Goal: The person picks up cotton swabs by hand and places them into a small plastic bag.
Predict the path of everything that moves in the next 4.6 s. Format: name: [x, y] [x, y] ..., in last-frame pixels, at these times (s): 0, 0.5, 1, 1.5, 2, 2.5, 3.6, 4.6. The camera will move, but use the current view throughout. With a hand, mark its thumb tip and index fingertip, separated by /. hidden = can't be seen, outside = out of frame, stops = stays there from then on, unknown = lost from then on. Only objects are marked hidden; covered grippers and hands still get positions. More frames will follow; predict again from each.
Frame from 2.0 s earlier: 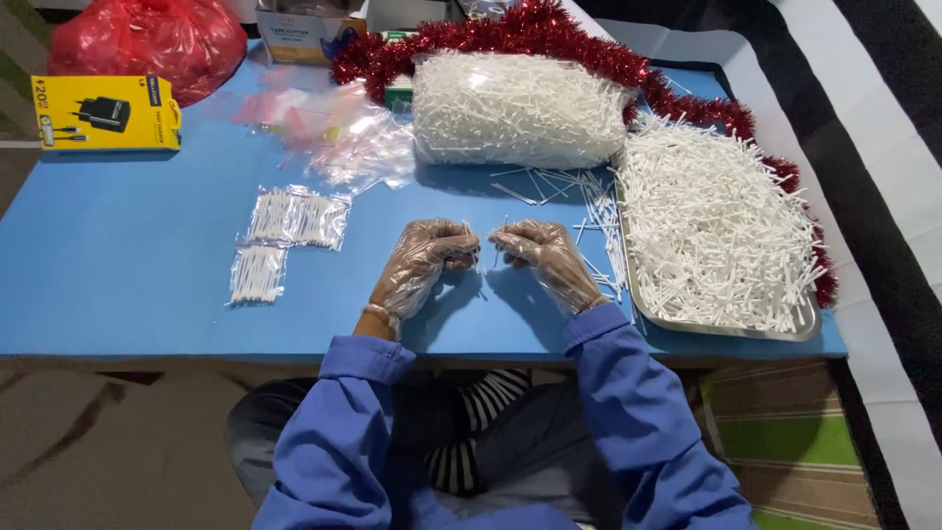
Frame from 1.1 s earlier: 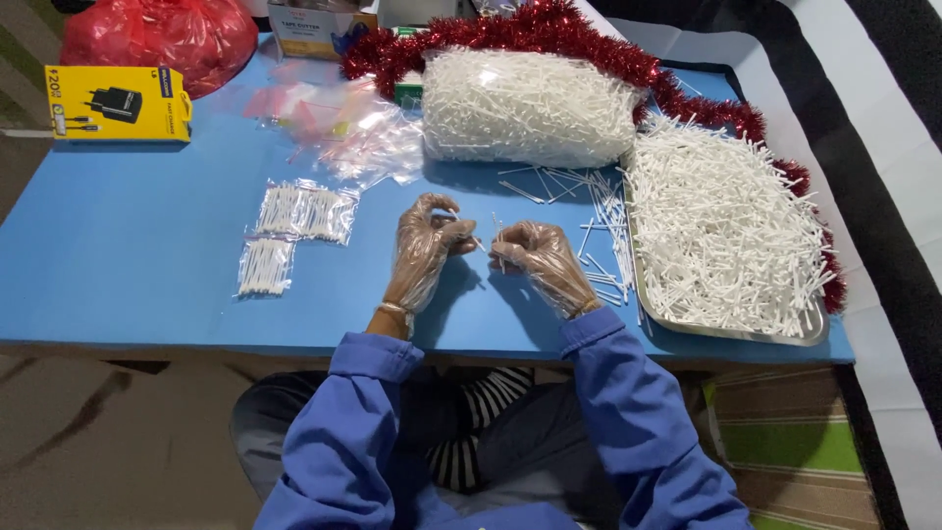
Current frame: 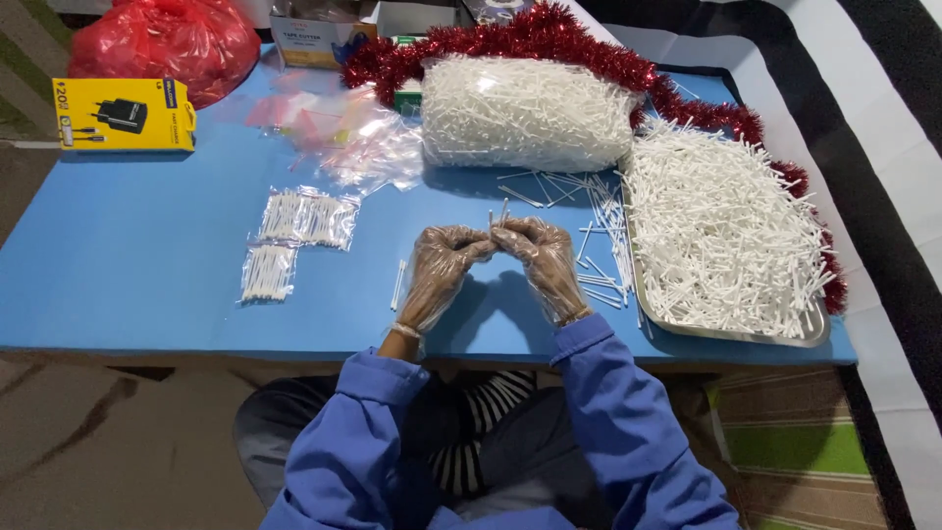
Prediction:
small bunch of white cotton swabs: [496, 227] [493, 231] [477, 230] [447, 253] [406, 293] [410, 292] hidden [406, 284]
left hand: [500, 244]/[492, 246] [493, 250]/[494, 243] [473, 242]/[479, 235] [438, 263]/[436, 250] [409, 317]/[392, 293] [399, 333]/[399, 298] [452, 296]/[444, 270] [591, 244]/[584, 237]
right hand: [493, 234]/[500, 227] [486, 231]/[491, 219] [475, 223]/[475, 214] [456, 229]/[461, 236] [408, 286]/[418, 291] [422, 293]/[426, 273] [598, 281]/[596, 264] [590, 237]/[584, 242]

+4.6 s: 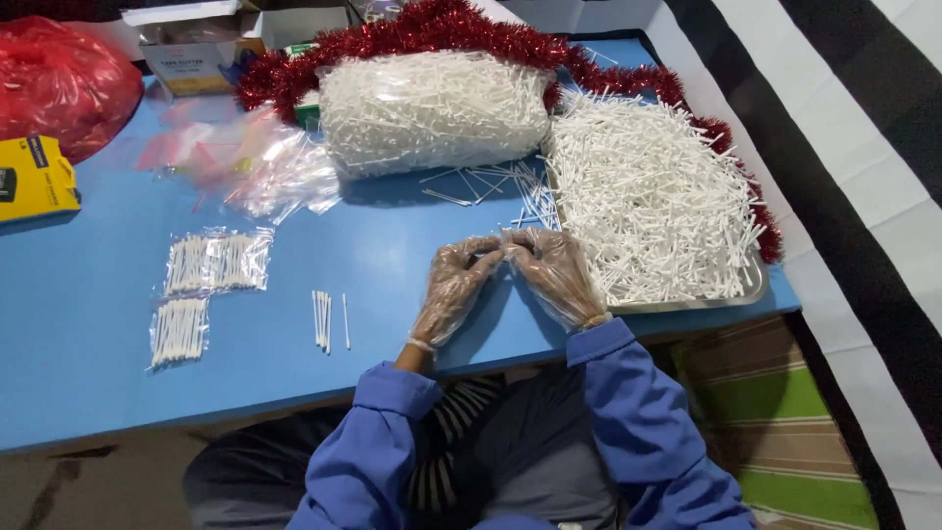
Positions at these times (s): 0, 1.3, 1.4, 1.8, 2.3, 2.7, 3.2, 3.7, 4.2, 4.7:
small bunch of white cotton swabs: [502, 247] [494, 249] [493, 252] [492, 251] [472, 240] [473, 247] [483, 248] [486, 249] [465, 264] [368, 323]
left hand: [507, 254]/[502, 245] [491, 256]/[485, 262] [493, 256]/[486, 263] [492, 254]/[487, 261] [464, 240]/[463, 243] [467, 238]/[462, 235] [480, 243]/[480, 250] [479, 254]/[487, 256] [449, 274]/[460, 284] [315, 335]/[313, 319]
right hand: [505, 246]/[502, 250] [508, 241]/[508, 232] [500, 240]/[498, 226] [492, 245]/[492, 230] [491, 246]/[503, 252] [475, 266]/[472, 263] [489, 247]/[492, 248] [485, 261]/[484, 241] [451, 268]/[460, 262] [340, 324]/[352, 326]

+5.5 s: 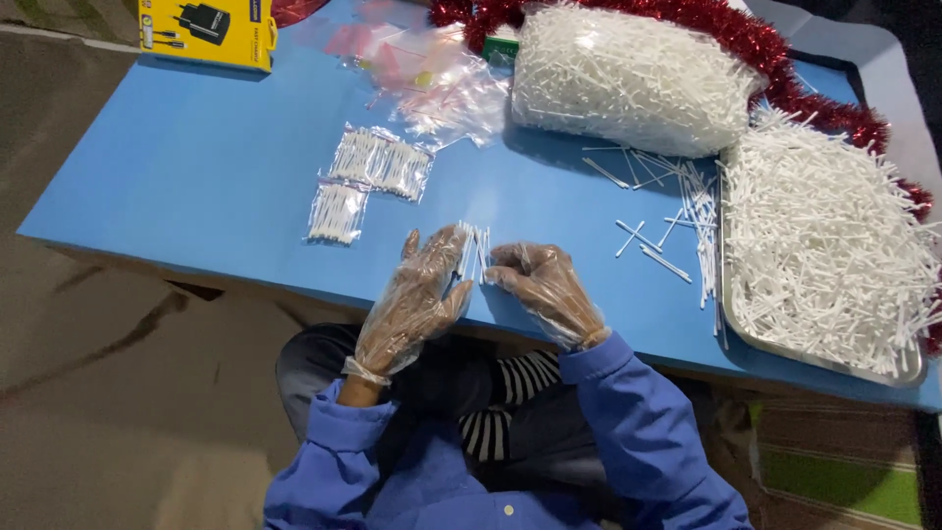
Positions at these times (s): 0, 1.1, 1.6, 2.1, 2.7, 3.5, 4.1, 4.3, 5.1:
left hand: [473, 284]/[468, 238] [479, 289]/[464, 253] [488, 285]/[465, 239] [629, 297]/[627, 254] [645, 242]/[644, 208] [627, 241]/[656, 191] [652, 210]/[663, 194] [663, 204]/[663, 194] [686, 202]/[677, 188]
right hand: [489, 268]/[491, 261] [486, 270]/[479, 253] [536, 249]/[530, 234] [654, 259]/[713, 248] [659, 236]/[680, 207] [651, 217]/[686, 196] [681, 218]/[691, 203] [732, 171]/[693, 204] [710, 175]/[693, 185]

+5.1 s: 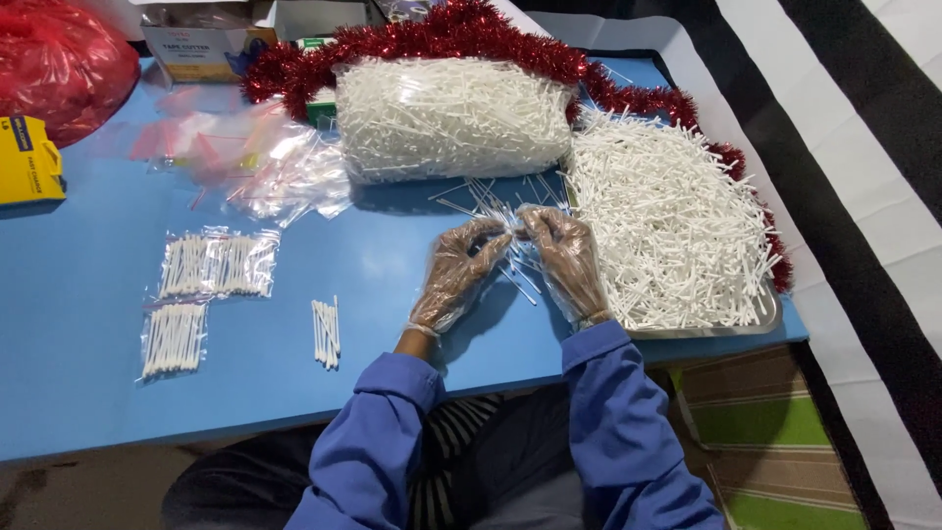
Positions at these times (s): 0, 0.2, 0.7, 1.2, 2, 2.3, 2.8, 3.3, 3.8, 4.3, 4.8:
small bunch of white cotton swabs: [511, 228] [511, 238] [493, 243] [498, 234] [497, 236] [485, 225] [481, 228] [497, 234] [500, 233] [499, 238] [492, 231]
left hand: [514, 240]/[508, 227] [518, 248]/[514, 227] [508, 253]/[511, 238] [502, 249]/[509, 235] [511, 248]/[510, 239] [488, 228]/[490, 224] [484, 239]/[483, 235] [492, 235]/[489, 234] stops
right hand: [528, 210]/[519, 221] [521, 215]/[510, 221] [503, 220]/[488, 218] [511, 229]/[502, 219] [497, 227]/[498, 222] [506, 237]/[509, 232] [528, 242]/[529, 242] [526, 232]/[521, 232] [518, 231]/[517, 229] [503, 244]/[500, 241] [499, 248]/[499, 235]

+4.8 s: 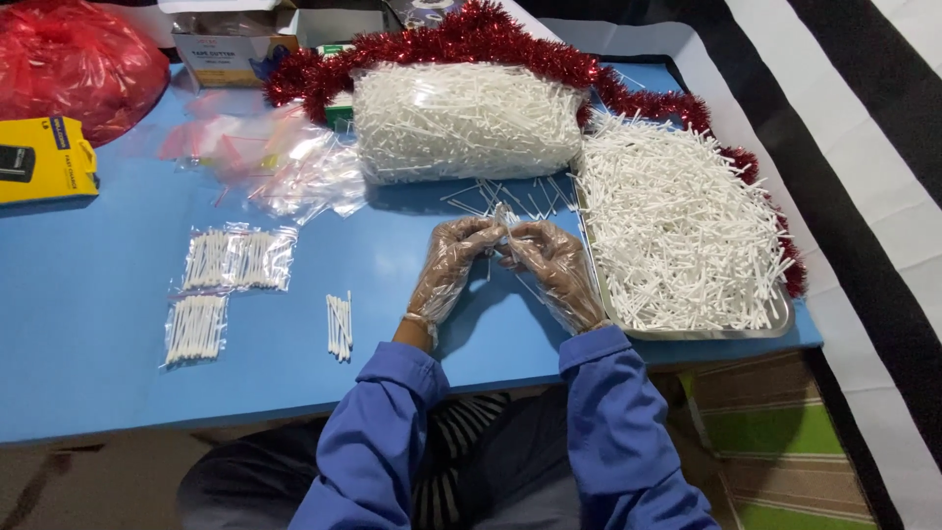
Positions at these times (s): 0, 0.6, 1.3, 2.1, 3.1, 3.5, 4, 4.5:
small bunch of white cotton swabs: [502, 227] [501, 224] [480, 218] [457, 209] [483, 218] [485, 214] [503, 226] [507, 223]
left hand: [501, 229]/[498, 228] [497, 227]/[494, 227] [481, 214]/[481, 214] [464, 208]/[464, 206] [481, 223]/[480, 219] [483, 216]/[481, 215] [501, 233]/[493, 233] [501, 225]/[500, 231]
right hand: [509, 244]/[509, 232] [514, 240]/[522, 226] [528, 260]/[511, 243] [507, 271]/[502, 255] [491, 232]/[490, 228] [504, 226]/[503, 225] [514, 216]/[510, 208] [530, 211]/[530, 210]

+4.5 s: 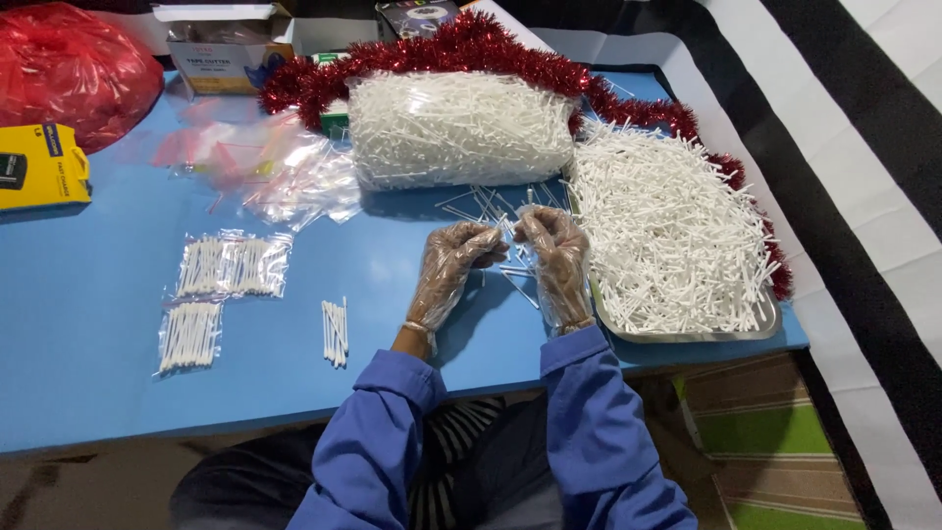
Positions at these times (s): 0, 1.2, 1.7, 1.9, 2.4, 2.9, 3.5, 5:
small bunch of white cotton swabs: [502, 230] [449, 226] [450, 277] [446, 279] [442, 279] [442, 284] [395, 345] [407, 322]
left hand: [496, 231]/[495, 237] [446, 233]/[443, 231] [449, 281]/[445, 280] [449, 283]/[446, 281] [445, 288]/[449, 285] [442, 292]/[433, 247] [381, 367]/[387, 349] [524, 269]/[519, 272]
right hand: [524, 218]/[524, 216] [483, 253]/[481, 250] [454, 290]/[445, 286] [452, 289]/[446, 277] [447, 280]/[439, 248] [444, 279]/[441, 270] [381, 325]/[385, 317] [547, 277]/[541, 284]

